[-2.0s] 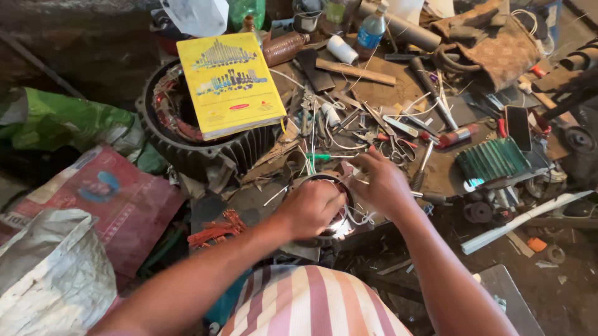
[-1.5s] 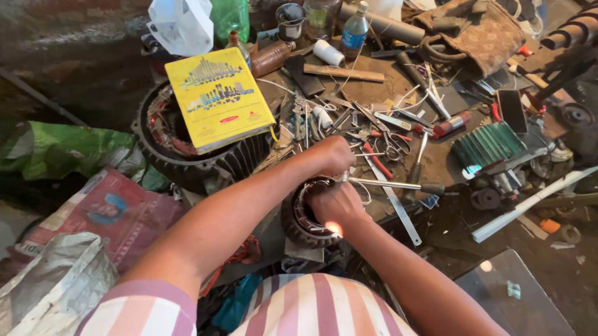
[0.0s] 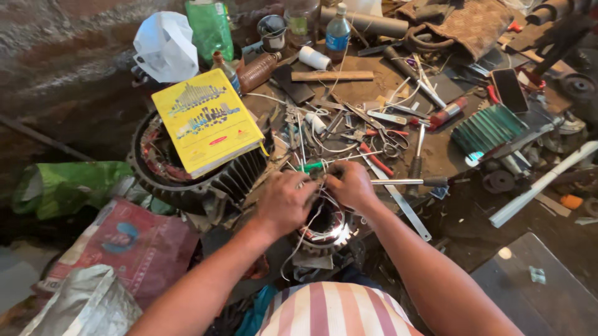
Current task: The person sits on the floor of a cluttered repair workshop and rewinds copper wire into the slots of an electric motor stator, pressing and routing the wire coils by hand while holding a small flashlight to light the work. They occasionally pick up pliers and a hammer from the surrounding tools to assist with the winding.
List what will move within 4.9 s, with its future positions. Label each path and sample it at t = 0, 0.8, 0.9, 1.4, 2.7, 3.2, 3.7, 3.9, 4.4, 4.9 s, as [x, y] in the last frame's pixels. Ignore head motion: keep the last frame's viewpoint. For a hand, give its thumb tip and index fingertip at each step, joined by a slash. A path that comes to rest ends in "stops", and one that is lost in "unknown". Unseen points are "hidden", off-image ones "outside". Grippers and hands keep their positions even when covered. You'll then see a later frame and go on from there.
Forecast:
white binding string: [301, 238] [298, 249] [299, 249] [301, 252] [297, 249] [302, 235] [363, 244] [348, 248] [328, 190] [329, 201]
left hand: [313, 195]/[315, 184] [314, 200]/[323, 190] [315, 200]/[324, 189] [320, 202]/[327, 192] [319, 198]/[328, 187] [311, 192]/[325, 189] [323, 199]/[326, 187] [324, 197]/[326, 185] [322, 192]/[324, 187] [327, 204]/[330, 188]
right hand: [326, 178]/[330, 175] [330, 203]/[339, 186] [330, 211]/[342, 198] [338, 212]/[341, 216] [324, 221]/[332, 217] [325, 223]/[323, 216] [349, 261]/[362, 242] [357, 262]/[367, 259] [325, 214]/[326, 226] [326, 186]/[326, 202]

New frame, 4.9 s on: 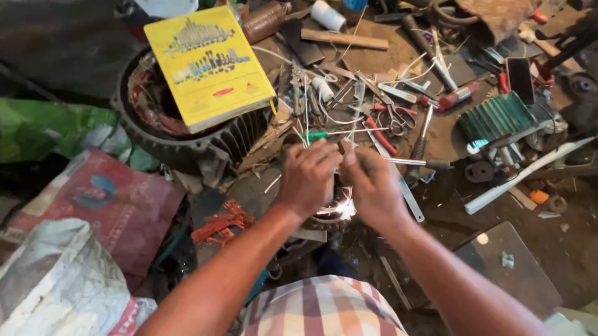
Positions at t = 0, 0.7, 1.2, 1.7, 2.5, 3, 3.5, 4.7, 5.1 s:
small motor stator with copper windings: [329, 196] [323, 181] [324, 187] [325, 188] [324, 183] [320, 185] [321, 180] [339, 193] [332, 196]
red-tipped mallet with steel shaft and black grip: [402, 161] [388, 156] [395, 139] [400, 164] [422, 152] [394, 162] [391, 177] [353, 168] [360, 194]
white binding string: [341, 173] [353, 185] [353, 188] [358, 187] [355, 181] [353, 183] [351, 187] [362, 160] [353, 163]
left hand: [336, 175]/[341, 159] [351, 206]/[343, 208] [354, 207]/[347, 206] [360, 213]/[350, 210] [356, 206]/[347, 205] [356, 210]/[346, 209] [357, 207]/[349, 206] [365, 140]/[360, 144] [348, 144]/[348, 145]
right hand: [342, 156]/[339, 173] [404, 162]/[405, 153] [414, 157]/[405, 142] [436, 185]/[417, 174] [424, 184]/[400, 170] [430, 186]/[404, 174] [432, 188]/[411, 176] [403, 180]/[357, 184] [401, 209]/[359, 202]

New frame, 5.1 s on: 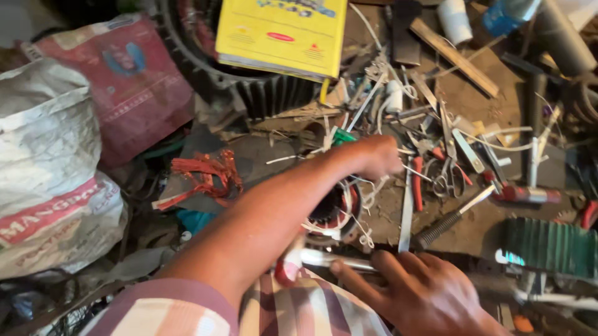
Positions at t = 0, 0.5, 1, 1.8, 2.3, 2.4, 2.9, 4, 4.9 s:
small motor stator with copper windings: [332, 207] [315, 205] [307, 200] [313, 191] [314, 195] [313, 194] [311, 194] [311, 196] [308, 204]
red-tipped mallet with steel shaft and black grip: [346, 263] [368, 242] [380, 212] [410, 218] stops
long green-handled screwdriver: [349, 140] [349, 140] [349, 140] [346, 138] [362, 144] [368, 146] [443, 174] [458, 169] [415, 160]
white binding string: [374, 191] [356, 175] [337, 162] [343, 200] [342, 205] [343, 205] [342, 211] [342, 208] [337, 220]
left hand: [382, 170]/[381, 170] [368, 138]/[357, 142] [344, 131]/[337, 134] [329, 228]/[321, 227] [329, 236]/[321, 233] [330, 238]/[321, 234] [326, 244]/[317, 238] [326, 242]/[316, 237] [325, 259]/[318, 240]
right hand: [386, 282]/[348, 245] [389, 275]/[346, 235] [408, 248]/[389, 213] [345, 150]/[351, 133] [518, 193]/[537, 176] [530, 249]/[537, 238] [498, 265]/[476, 275] [432, 213]/[420, 229] [497, 203]/[491, 224]

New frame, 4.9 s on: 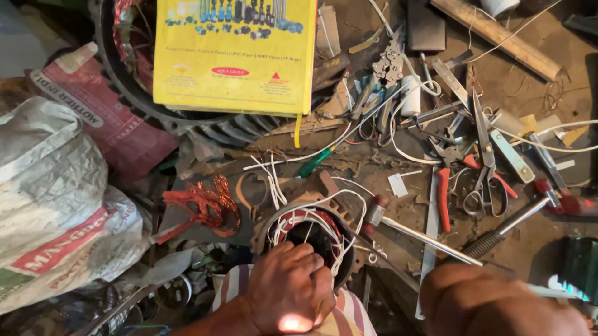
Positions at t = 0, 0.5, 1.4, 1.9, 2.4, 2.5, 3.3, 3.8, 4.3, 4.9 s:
small motor stator with copper windings: [306, 238] [307, 238] [305, 241] [306, 235] [313, 228] [314, 239] [319, 230] [314, 241] stops
long green-handled screwdriver: [402, 274] [370, 242] hidden hidden [406, 191] [359, 271] stops
white binding string: [341, 257] [343, 256] [341, 260] [347, 245] [352, 230] [352, 214] [336, 287] [352, 290] outside outside
left hand: [327, 305]/[318, 283] [323, 306]/[313, 290] [321, 301]/[314, 288] [327, 294]/[315, 285] [335, 253]/[327, 252] [339, 228]/[323, 232] [326, 269]/[316, 261] [333, 268]/[322, 256] [310, 275]/[305, 271] [314, 262]/[324, 248]
right hand: [546, 293]/[537, 313] [456, 304]/[453, 300] [540, 218]/[492, 253] [358, 322]/[369, 287] [393, 162]/[414, 135] [392, 175]/[408, 159] [455, 306]/[441, 289] [340, 304]/[358, 281] outside [381, 318]/[389, 315]

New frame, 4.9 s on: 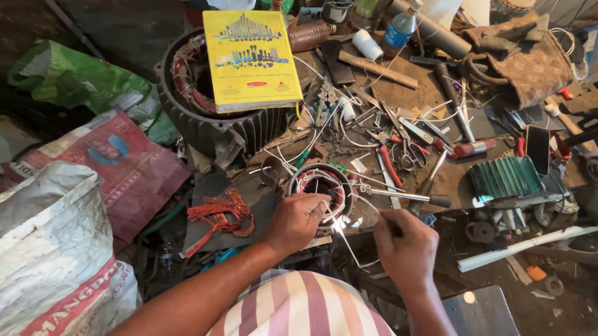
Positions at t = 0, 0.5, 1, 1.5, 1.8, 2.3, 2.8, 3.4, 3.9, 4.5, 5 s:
white binding string: [355, 257] [346, 234] [360, 222] [338, 210] [337, 211] [342, 209] [341, 211] [359, 204] [359, 179] [321, 199] [308, 218]
left hand: [325, 204]/[328, 198] [328, 208]/[329, 206] [324, 213]/[316, 217] [328, 212]/[318, 218] [328, 212]/[318, 218] [327, 214]/[319, 218] [329, 214]/[317, 219] [335, 199]/[325, 205] [359, 151]/[351, 163] [350, 148]/[346, 162] [349, 144]/[344, 153]
right hand: [379, 218]/[383, 213] [358, 227]/[359, 220] [384, 197]/[385, 190] [351, 188]/[352, 183] [346, 189]/[347, 183] [350, 180]/[349, 175] [347, 175]/[346, 171] [364, 166]/[368, 157] [321, 194]/[322, 199] [318, 238]/[320, 231] [335, 174]/[333, 166]

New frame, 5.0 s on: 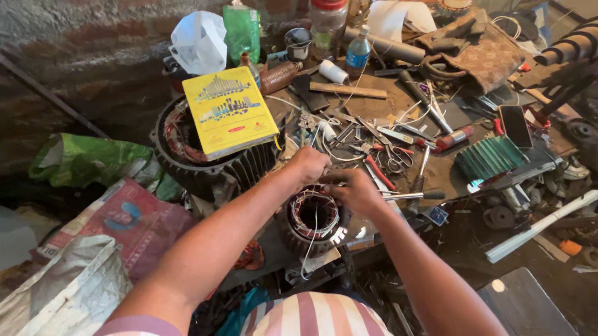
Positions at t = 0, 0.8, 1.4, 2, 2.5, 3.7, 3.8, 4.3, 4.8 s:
red-tipped mallet with steel shaft and black grip: [400, 196] [400, 196] [400, 196] [400, 196] [400, 196] [400, 196] [372, 183] [378, 158] [374, 172]
white binding string: [311, 238] [311, 240] [312, 240] [319, 247] [329, 195] [332, 215] [334, 217] [345, 225] [354, 224]
left hand: [333, 161]/[331, 170] [323, 162]/[315, 162] [309, 202]/[316, 190] [304, 199]/[316, 190] [314, 200]/[316, 190] [339, 226]/[329, 236] [341, 231]/[329, 239] [353, 246]/[337, 245] [355, 250]/[342, 250]
right hand: [327, 191]/[323, 184] [319, 180]/[320, 175] [319, 180]/[325, 180] [316, 215]/[327, 212] [342, 197]/[335, 199] [380, 181]/[379, 188] [382, 201]/[385, 195] [410, 184]/[406, 170] [402, 210]/[391, 191]

